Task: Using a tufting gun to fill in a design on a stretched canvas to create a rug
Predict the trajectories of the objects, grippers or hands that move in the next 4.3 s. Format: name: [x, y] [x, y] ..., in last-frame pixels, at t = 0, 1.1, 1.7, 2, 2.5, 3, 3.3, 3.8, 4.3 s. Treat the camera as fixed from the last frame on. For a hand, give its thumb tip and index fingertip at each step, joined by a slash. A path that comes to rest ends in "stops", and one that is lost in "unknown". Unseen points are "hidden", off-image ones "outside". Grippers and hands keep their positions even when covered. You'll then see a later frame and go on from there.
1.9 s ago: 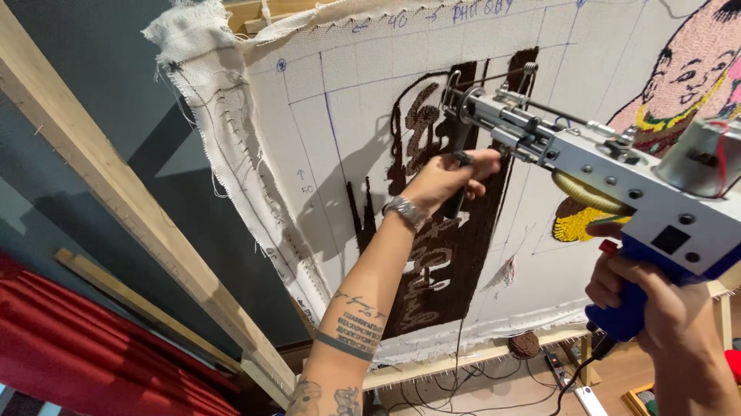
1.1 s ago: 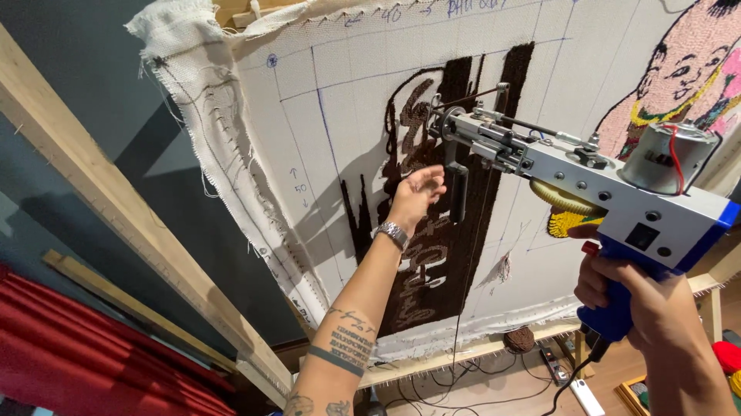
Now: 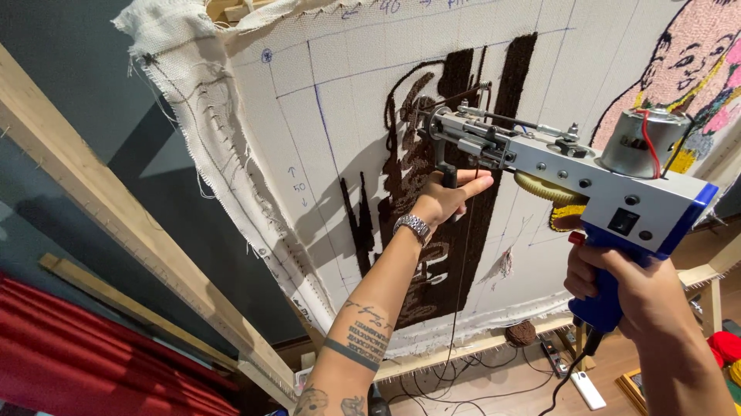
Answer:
blue and silver tufting gun: [596, 187] [556, 180] [508, 184] [505, 182] [499, 182] [501, 179] [505, 175] [523, 173] [594, 183]
left hand: [489, 180]/[488, 175] [470, 168]/[472, 167] [449, 163]/[441, 157] [455, 161]/[443, 161] [437, 154]/[429, 158] [434, 153]/[425, 159] [428, 154]/[430, 153] [441, 150]/[441, 146] [483, 174]/[492, 170]
right hand: [578, 250]/[569, 241] [535, 237]/[523, 220] [497, 241]/[501, 235] [485, 241]/[480, 236] [471, 226]/[466, 214] [466, 225]/[462, 212] [473, 220]/[476, 208] [492, 221]/[482, 203] [577, 254]/[555, 233]

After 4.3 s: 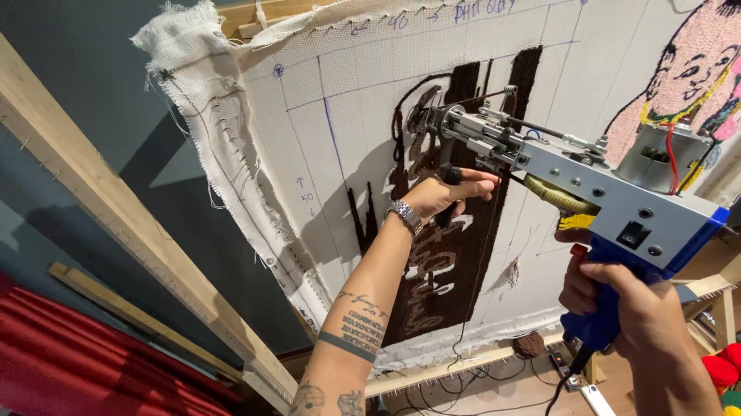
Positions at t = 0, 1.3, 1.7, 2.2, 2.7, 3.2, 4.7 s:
blue and silver tufting gun: [602, 196] [644, 207] [647, 216] [642, 219] [665, 221] [642, 246] [656, 249]
left hand: [489, 187]/[498, 183] [443, 154]/[433, 147] [420, 119]/[416, 120] [433, 139]/[423, 124] [448, 138]/[441, 126] [502, 226]/[505, 214] [511, 240]/[516, 249]
right hand: [587, 268]/[563, 247] [625, 281]/[599, 250] [624, 286]/[598, 260] [622, 292]/[595, 254] [645, 296]/[618, 254] [640, 319]/[603, 283] [658, 325]/[614, 292]

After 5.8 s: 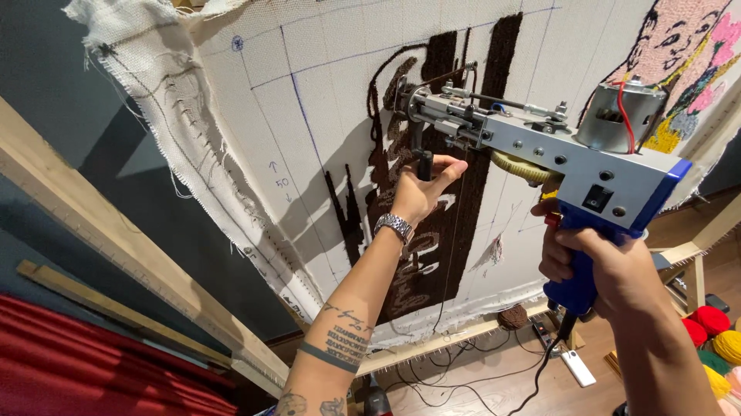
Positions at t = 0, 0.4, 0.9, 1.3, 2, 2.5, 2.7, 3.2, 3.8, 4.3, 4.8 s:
blue and silver tufting gun: [570, 164] [553, 156] [485, 178] [496, 169] [497, 166] [504, 161] [505, 161] [512, 157] [521, 151] [534, 139] [561, 136]
left hand: [462, 166]/[461, 167] [456, 158]/[453, 162] [420, 155]/[414, 157] [401, 149]/[397, 162] [395, 141]/[395, 156] [396, 134]/[375, 140] [394, 139]/[390, 156] [401, 133]/[397, 150] [410, 120]/[399, 136] [418, 113]/[408, 133] [443, 116]/[437, 133]
right hand: [558, 235]/[534, 218] [541, 226]/[521, 207] [485, 225]/[488, 210] [461, 221]/[461, 217] [452, 216]/[453, 214] [460, 213]/[453, 198] [461, 215]/[455, 202] [471, 209]/[466, 195] [480, 202]/[475, 193] [494, 197]/[485, 189] [522, 196]/[508, 183]

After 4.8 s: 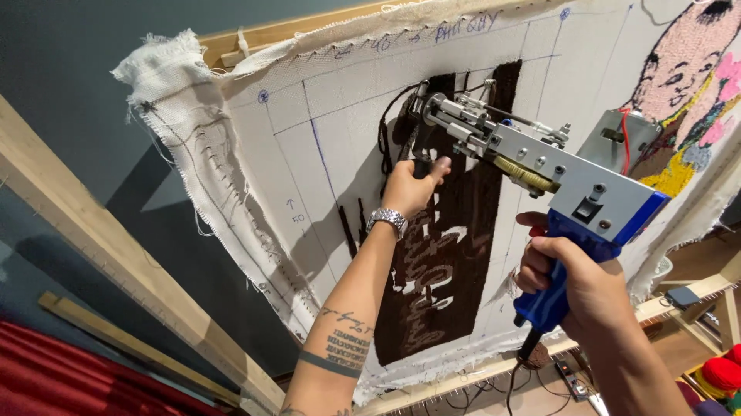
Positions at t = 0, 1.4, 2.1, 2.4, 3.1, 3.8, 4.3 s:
blue and silver tufting gun: [570, 183] [728, 229] [736, 253] [718, 258] [721, 299] [718, 303] [676, 268]
left hand: [452, 161]/[447, 176] [553, 204]/[560, 206] [555, 236]/[560, 241] [523, 241]/[511, 238] [425, 161]/[422, 158] [437, 182]/[426, 185] [511, 247]/[502, 226]
right hand: [534, 243]/[519, 229] [704, 316]/[659, 279] [727, 352]/[677, 307] [703, 350]/[656, 307] [702, 383]/[661, 341] [693, 388]/[655, 350] [677, 365]/[631, 326]

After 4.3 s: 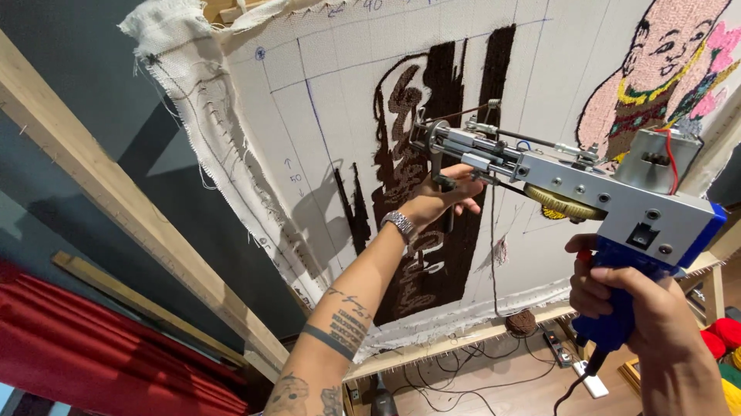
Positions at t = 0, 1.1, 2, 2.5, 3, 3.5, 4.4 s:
blue and silver tufting gun: [611, 200] [591, 199] [545, 159] [544, 161] [532, 157] [468, 177] [484, 164]
left hand: [478, 188]/[477, 175] [471, 190]/[475, 189] [444, 157]/[437, 164] [446, 157]/[439, 164] [438, 151]/[434, 161] [408, 147]/[402, 159] [385, 136]/[376, 151]
right hand: [599, 274]/[569, 248] [574, 269]/[550, 247] [523, 221]/[511, 207] [525, 217]/[510, 209] [509, 210]/[499, 204] [464, 219]/[469, 206] [444, 197]/[449, 216]

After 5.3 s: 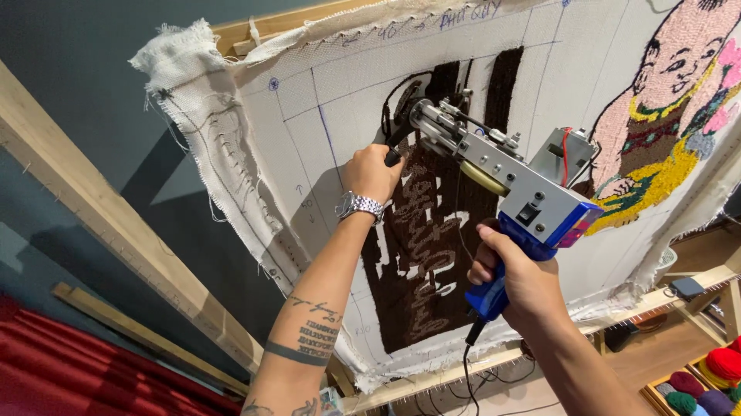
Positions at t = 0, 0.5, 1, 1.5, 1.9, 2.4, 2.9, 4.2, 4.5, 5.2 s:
blue and silver tufting gun: [519, 187] [528, 182] [527, 179] [536, 174] [546, 172] [574, 192] [604, 201] [674, 252] [670, 254] [626, 306]
left hand: [399, 158]/[392, 171] [399, 155]/[393, 168] [402, 154]/[393, 165] [407, 145]/[400, 160] [415, 142]/[405, 158] [452, 158]/[448, 163] [433, 105]/[439, 89] [409, 131]/[424, 116] [454, 182]/[449, 168] [454, 257]/[461, 260]
right hand: [479, 227]/[477, 238] [484, 222]/[486, 237] [487, 223]/[483, 221] [499, 215]/[492, 211] [507, 215]/[500, 212] [543, 249]/[532, 236] [573, 262]/[554, 240] [642, 321]/[613, 284] [640, 324]/[612, 287] [715, 294]/[633, 258]

